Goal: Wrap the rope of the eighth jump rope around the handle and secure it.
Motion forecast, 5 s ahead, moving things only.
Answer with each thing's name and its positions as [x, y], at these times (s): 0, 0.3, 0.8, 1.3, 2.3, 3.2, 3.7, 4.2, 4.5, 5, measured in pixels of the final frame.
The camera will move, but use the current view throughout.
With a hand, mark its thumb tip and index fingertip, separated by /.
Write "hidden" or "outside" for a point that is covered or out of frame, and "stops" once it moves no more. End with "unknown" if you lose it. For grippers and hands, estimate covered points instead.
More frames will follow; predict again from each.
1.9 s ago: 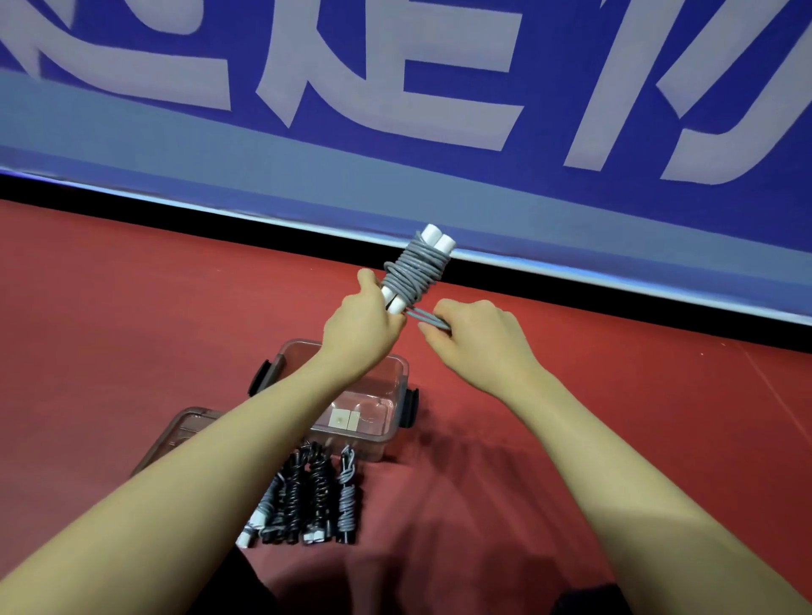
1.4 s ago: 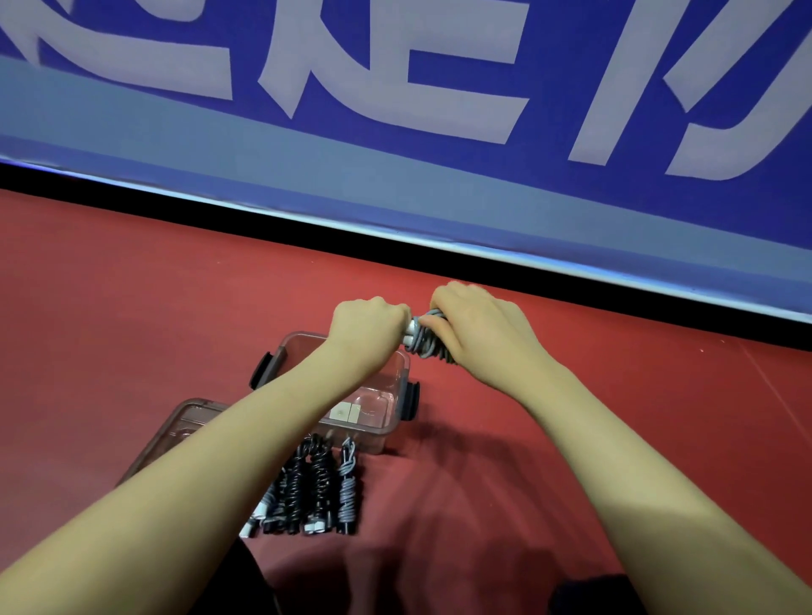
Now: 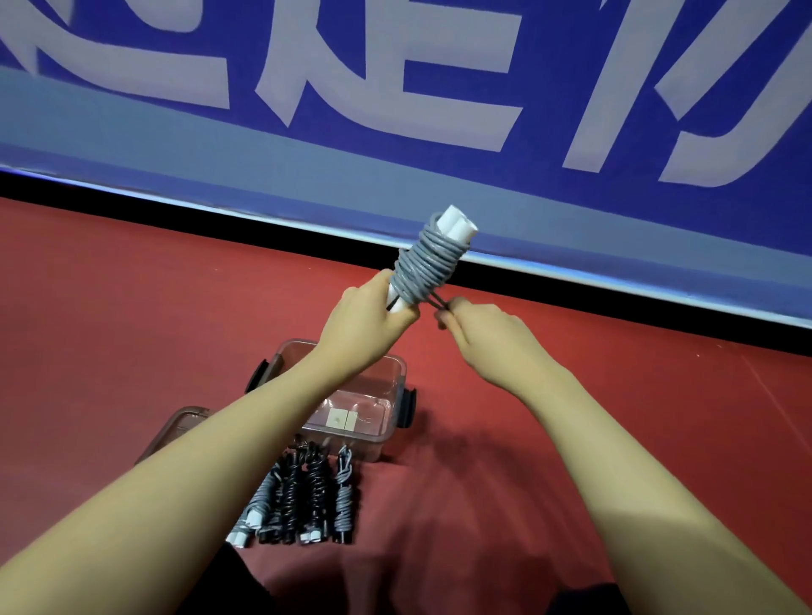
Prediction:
gray jump rope with white handles: [426, 262] [423, 287] [414, 341] [424, 366] [436, 302] [427, 290] [422, 285] [424, 293] [437, 292] [425, 293]
left hand: [411, 301]/[398, 303] [399, 305]/[383, 311] [382, 327]/[382, 322] [367, 370]/[383, 352] [436, 348]/[428, 261] [451, 308]/[427, 260] [418, 301]/[410, 261] [440, 317]/[419, 267] [443, 305]/[435, 249] [423, 310]/[419, 286]
right hand: [438, 308]/[443, 313] [408, 330]/[427, 355] [412, 324]/[424, 323] [412, 328]/[434, 326] [444, 292]/[454, 302] [444, 283]/[449, 279] [435, 291]/[434, 286] [451, 299]/[450, 270] [458, 293]/[453, 268] [444, 306]/[434, 276]

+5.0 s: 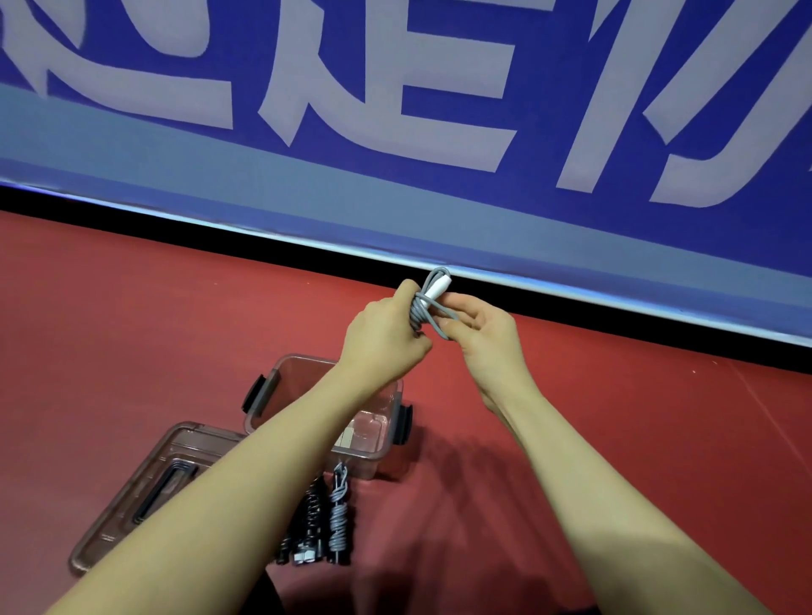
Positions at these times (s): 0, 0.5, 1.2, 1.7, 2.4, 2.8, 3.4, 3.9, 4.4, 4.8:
gray jump rope with white handles: [420, 313] [420, 316] [388, 326] [384, 329] [391, 343] [395, 342] [396, 339] [405, 336] stops
left hand: [418, 330]/[414, 306] [419, 332]/[421, 311] [395, 318]/[399, 326] [380, 350]/[388, 337] [404, 338]/[413, 328] [435, 320]/[412, 337] [416, 311]/[414, 319] [441, 318]/[433, 312] [436, 306]/[432, 284] [452, 324]/[420, 314]
right hand: [439, 326]/[429, 297] [439, 317]/[438, 304] [451, 312]/[457, 314] [441, 324]/[430, 316] [446, 328]/[441, 332] [449, 318]/[442, 320] [445, 329]/[433, 311] [450, 304]/[445, 300] [447, 311]/[444, 299] [459, 317]/[451, 314]

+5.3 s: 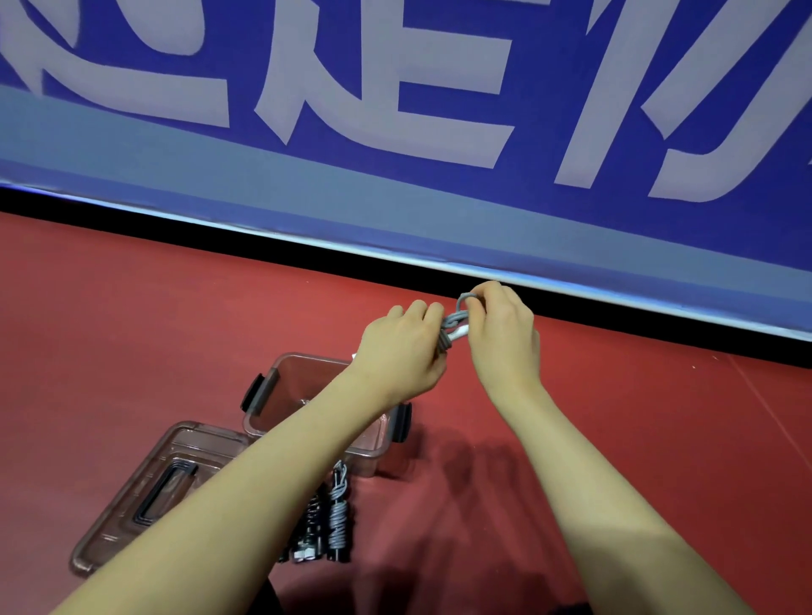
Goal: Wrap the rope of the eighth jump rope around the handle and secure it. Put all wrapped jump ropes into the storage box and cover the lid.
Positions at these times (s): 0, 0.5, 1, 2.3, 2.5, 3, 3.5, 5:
gray jump rope with white handles: [416, 342] [417, 347] [412, 345] [277, 465] [280, 470] [270, 452] [302, 377] [306, 418]
black jump rope: [312, 517] [312, 517] hidden [310, 493] [312, 495] [308, 476] [327, 393] [327, 432]
left hand: [439, 345]/[431, 317] [437, 348]/[436, 315] [431, 345]/[421, 310] [281, 465]/[261, 451] [284, 467]/[264, 455] [277, 449]/[252, 432] [307, 373]/[291, 357] [299, 414]/[307, 394]
right hand: [475, 292]/[471, 294] [491, 290]/[476, 298] [480, 297]/[472, 272] [294, 493]/[322, 480] [300, 494]/[330, 474] [293, 476]/[316, 458] [315, 378]/[336, 371] [320, 422]/[326, 411]

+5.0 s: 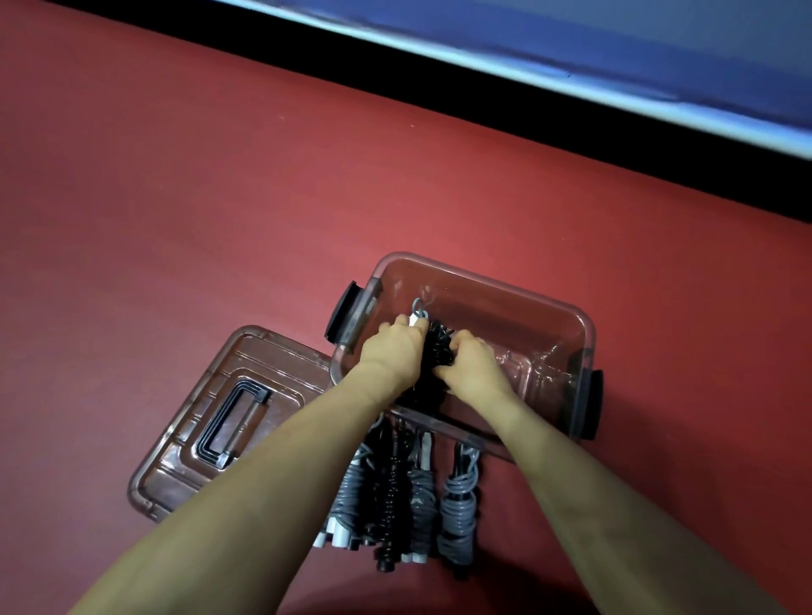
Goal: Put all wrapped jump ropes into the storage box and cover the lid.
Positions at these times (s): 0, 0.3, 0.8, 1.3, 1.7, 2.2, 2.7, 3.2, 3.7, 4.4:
gray jump rope with white handles: [351, 492] [351, 492] [351, 482] [345, 480] [322, 489] [442, 397] [478, 362] [475, 374] [480, 372] [476, 378]
black jump rope: [391, 497] [391, 497] [391, 497] [394, 482] [386, 484] [501, 397] [502, 377] [499, 390] [510, 395] [505, 394]
left hand: [408, 351]/[419, 318] [423, 344]/[416, 318] [367, 476]/[348, 428] [359, 501]/[358, 437] [329, 517]/[316, 451] [444, 433]/[429, 368] [479, 389]/[465, 358] [468, 391]/[476, 356] [463, 370]/[461, 349] [426, 517]/[411, 465]
right hand: [438, 367]/[447, 350] [456, 358]/[454, 351] [394, 470]/[415, 452] [371, 507]/[382, 457] [364, 513]/[378, 448] [491, 409]/[506, 373] [491, 376]/[512, 350] [504, 390]/[510, 360] [508, 381]/[507, 364] [455, 507]/[484, 491]

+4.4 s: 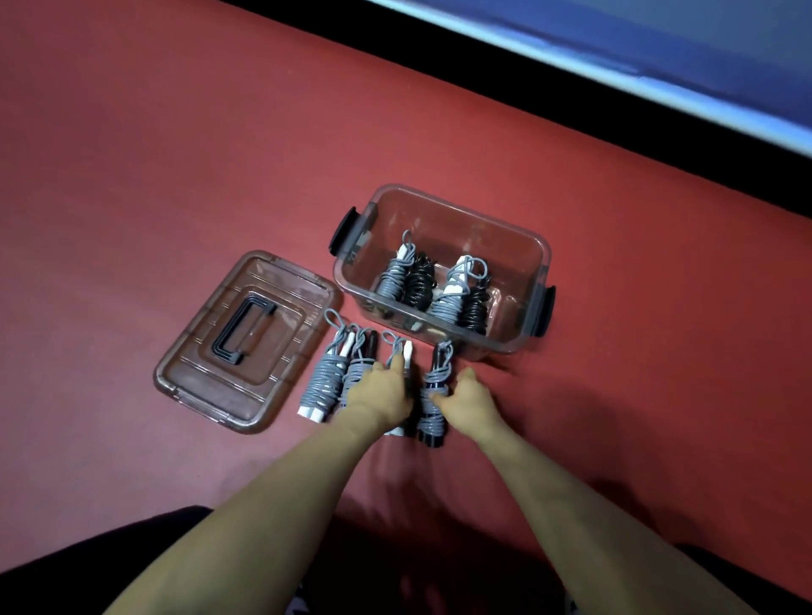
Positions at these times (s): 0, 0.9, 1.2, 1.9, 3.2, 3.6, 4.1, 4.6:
gray jump rope with white handles: [397, 387] [371, 365] [373, 323] [399, 262] [387, 268] stops
gray jump rope with black handles: [434, 397] [416, 406] [417, 364] [430, 280] stops
gray jump rope with white handles: [329, 374] [329, 374] [329, 374] [329, 374] [331, 370] [327, 368] [294, 340] [409, 274]
gray jump rope with black handles: [357, 374] [357, 374] [357, 374] [357, 374] [359, 383] [360, 385] [347, 363] [453, 301]
left hand: [407, 398]/[396, 363] [385, 400]/[383, 356] [382, 369]/[381, 318] [398, 285]/[410, 243] [336, 357]/[328, 330] [331, 384]/[335, 353] [312, 365]/[308, 322] [423, 300]/[429, 257]
right hand: [431, 392]/[455, 384] [407, 401]/[421, 404] [405, 361]/[429, 369] [420, 268]/[435, 279] [361, 360]/[367, 334] [356, 395]/[357, 362] [341, 376]/[338, 338] [448, 311]/[464, 275]

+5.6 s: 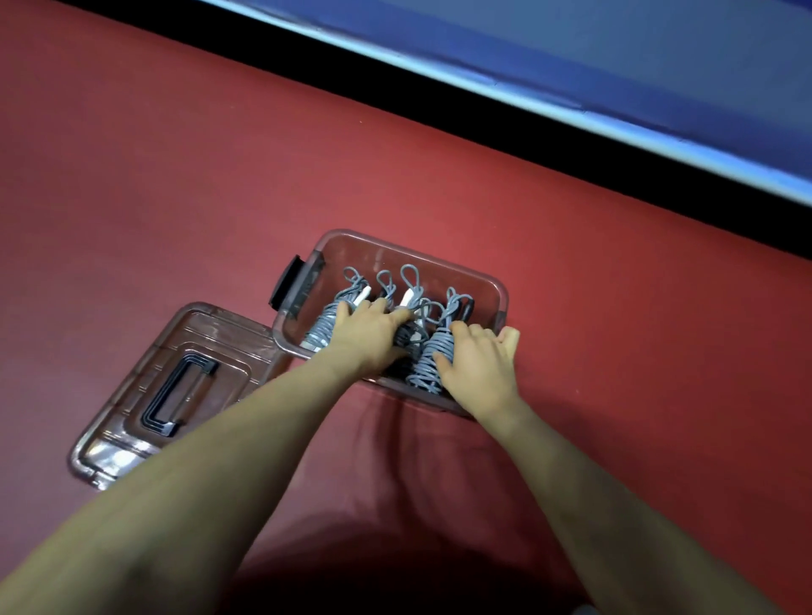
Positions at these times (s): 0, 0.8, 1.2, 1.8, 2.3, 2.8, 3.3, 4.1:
clear box lid with black handle: [181, 397] [181, 397] [181, 397] [184, 398] [124, 341] [283, 257] [391, 309] [392, 312]
left hand: [407, 344]/[413, 307] [396, 339]/[405, 307] [274, 334]/[264, 307] [239, 430]/[225, 418] [177, 390]/[167, 372] [286, 322]/[284, 297] [342, 347]/[360, 326] [384, 347]/[375, 329]
right hand: [437, 349]/[454, 336] [428, 360]/[441, 337] [321, 337]/[311, 318] [274, 403]/[250, 391] [223, 349]/[205, 337] [372, 345]/[356, 310] [401, 371]/[401, 342] [417, 351]/[421, 337]

